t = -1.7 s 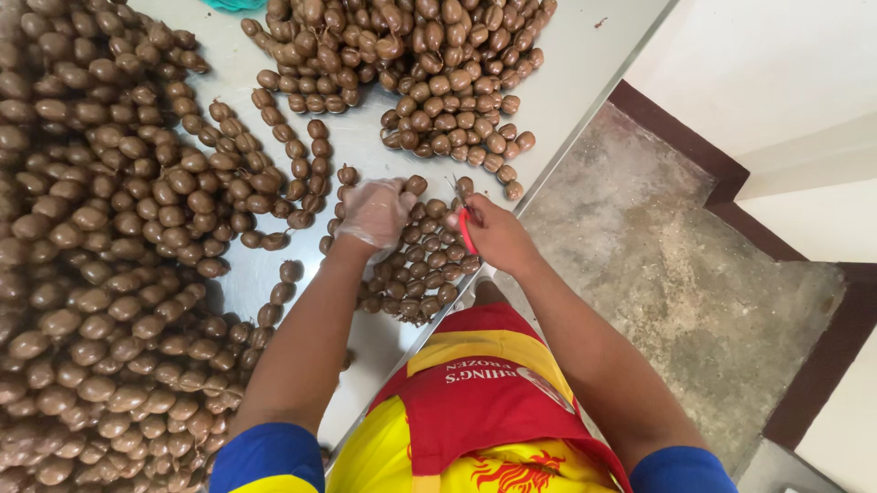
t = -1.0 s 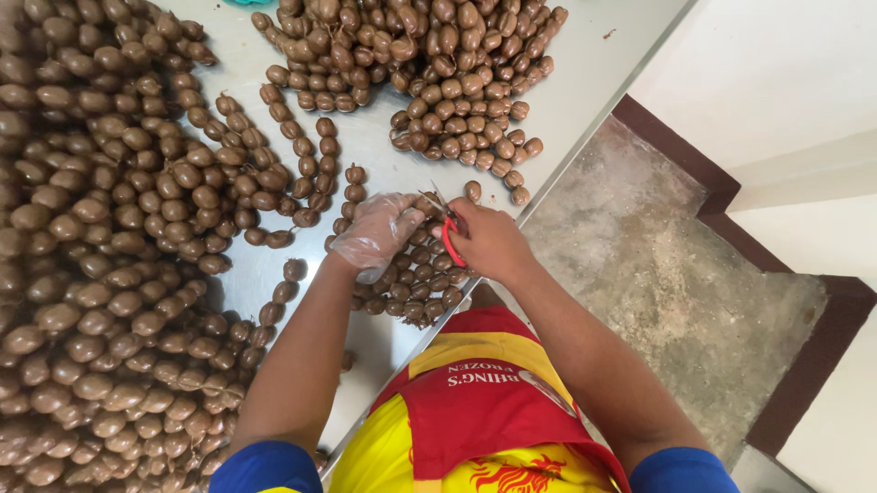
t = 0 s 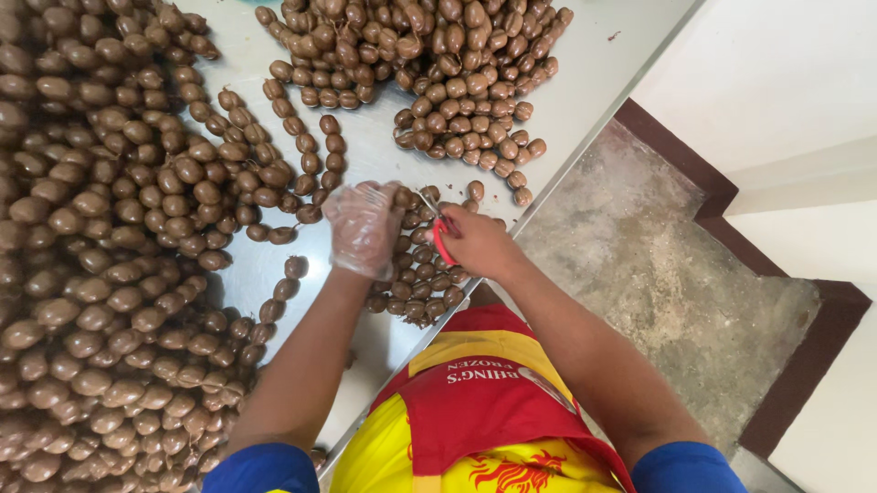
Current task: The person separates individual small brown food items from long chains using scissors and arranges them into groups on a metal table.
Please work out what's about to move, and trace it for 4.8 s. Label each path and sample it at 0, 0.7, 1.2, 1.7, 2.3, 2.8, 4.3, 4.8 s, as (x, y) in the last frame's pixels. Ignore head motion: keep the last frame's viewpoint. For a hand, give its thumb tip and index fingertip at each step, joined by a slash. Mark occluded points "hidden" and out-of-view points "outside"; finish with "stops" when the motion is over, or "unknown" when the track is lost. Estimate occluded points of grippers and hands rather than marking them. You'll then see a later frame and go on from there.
red-handled scissors: (440, 227) (448, 230) (556, 257) (595, 377) (585, 346) (587, 360) (575, 343) (583, 320)
bunch of brown sausage chains: (422, 260) (431, 257) (426, 248) (427, 248) (425, 245) (418, 238) (365, 36) outside
left hand: (402, 211)/(396, 193) (402, 216)/(401, 198) (366, 254)/(396, 227) (377, 256)/(392, 244) (375, 249)/(425, 245) (366, 238)/(366, 233) outside outside
right hand: (433, 234)/(445, 225) (447, 233)/(447, 228) (545, 250)/(539, 243) (589, 354)/(586, 360) (578, 332)/(575, 338) (579, 341)/(576, 345) (566, 324)/(562, 330) (573, 303)/(570, 308)

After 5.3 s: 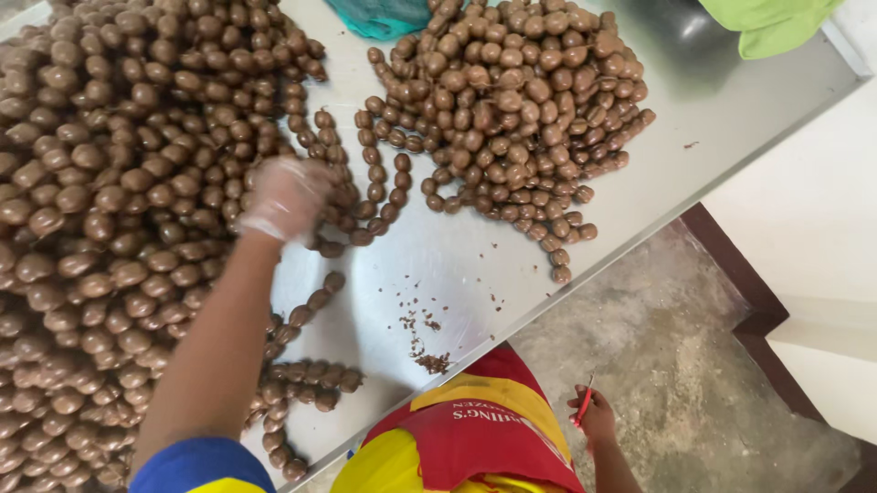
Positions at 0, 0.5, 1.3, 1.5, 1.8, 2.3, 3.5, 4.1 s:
red-handled scissors: (585, 403) (580, 382) (582, 410) (585, 413) (586, 396) (627, 371) (532, 258) (508, 323)
bunch of brown sausage chains: (348, 185) (341, 185) (349, 199) (344, 200) (345, 205) (255, 170) (379, 288) (385, 288)
left hand: (323, 185)/(334, 181) (322, 228)/(323, 226) (320, 229)/(315, 222) (326, 256)/(312, 261) (356, 258)/(351, 247) (204, 150)/(203, 162) (347, 305)/(357, 296) (431, 394)/(434, 347)
right hand: (576, 379)/(573, 384) (570, 362)/(568, 365) (573, 388)/(570, 392) (574, 393)/(571, 396) (576, 376)/(572, 379) (619, 360)/(615, 351) (523, 260)/(511, 255) (493, 323)/(490, 320)

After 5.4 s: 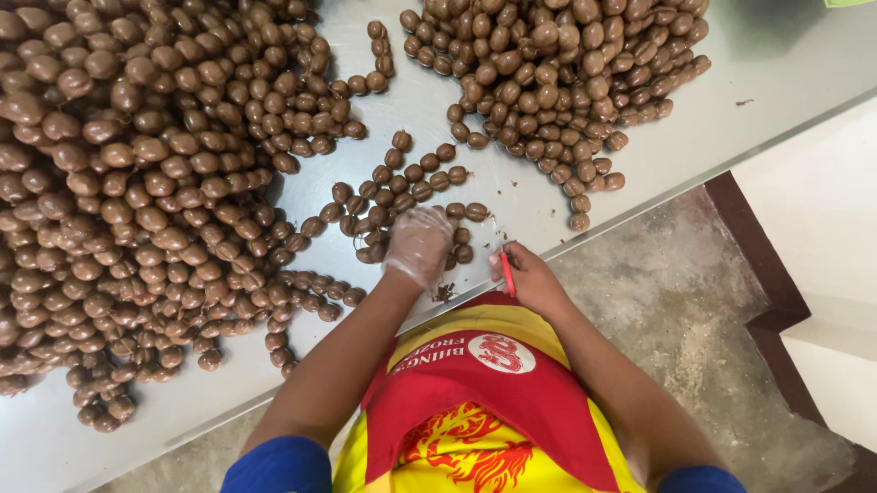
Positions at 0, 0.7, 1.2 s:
red-handled scissors: (506, 266) (482, 261) (517, 243)
left hand: (442, 235)/(444, 229) (450, 247)/(447, 236) (463, 211)/(467, 193)
right hand: (490, 257)/(494, 262) (469, 261)/(489, 263) (502, 235)/(505, 243)

